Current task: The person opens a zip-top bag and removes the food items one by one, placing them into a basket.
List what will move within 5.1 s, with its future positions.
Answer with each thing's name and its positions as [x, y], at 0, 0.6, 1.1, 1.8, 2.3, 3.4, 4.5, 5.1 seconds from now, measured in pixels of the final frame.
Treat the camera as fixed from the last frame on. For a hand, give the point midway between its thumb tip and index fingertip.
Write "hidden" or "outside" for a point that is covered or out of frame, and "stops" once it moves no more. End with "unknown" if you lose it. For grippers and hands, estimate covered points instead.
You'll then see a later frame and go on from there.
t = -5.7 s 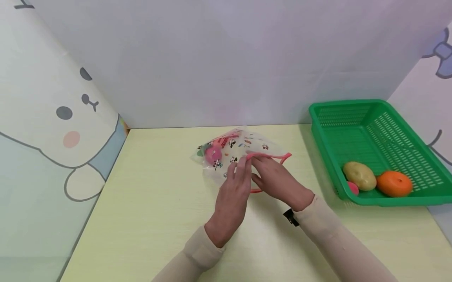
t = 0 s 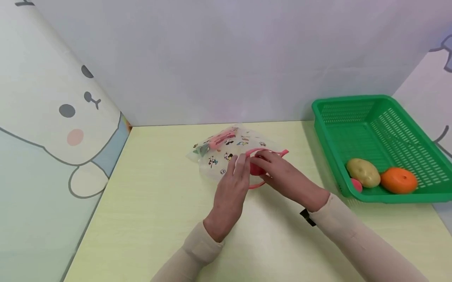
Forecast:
round dark red fruit: [258, 166] [262, 172] [273, 173] [298, 170] [321, 164] [360, 159] [389, 156] [397, 157]
right hand: [255, 172] [262, 183] [274, 188] [295, 180] [323, 170] [361, 167] [395, 165] [403, 163]

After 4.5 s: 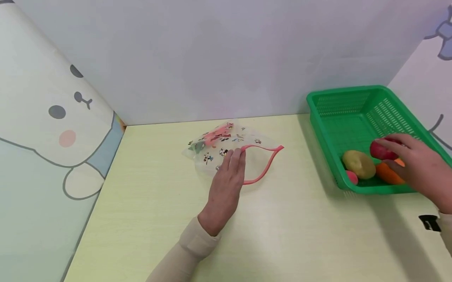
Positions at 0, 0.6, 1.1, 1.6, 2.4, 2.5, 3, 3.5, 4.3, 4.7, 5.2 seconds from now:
round dark red fruit: [383, 149] [391, 149] [389, 149] [383, 149] [374, 150] stops
right hand: [389, 158] [398, 155] [397, 152] [388, 152] [377, 153] [377, 153] [378, 149] [351, 145] [313, 150] [296, 155] [279, 163]

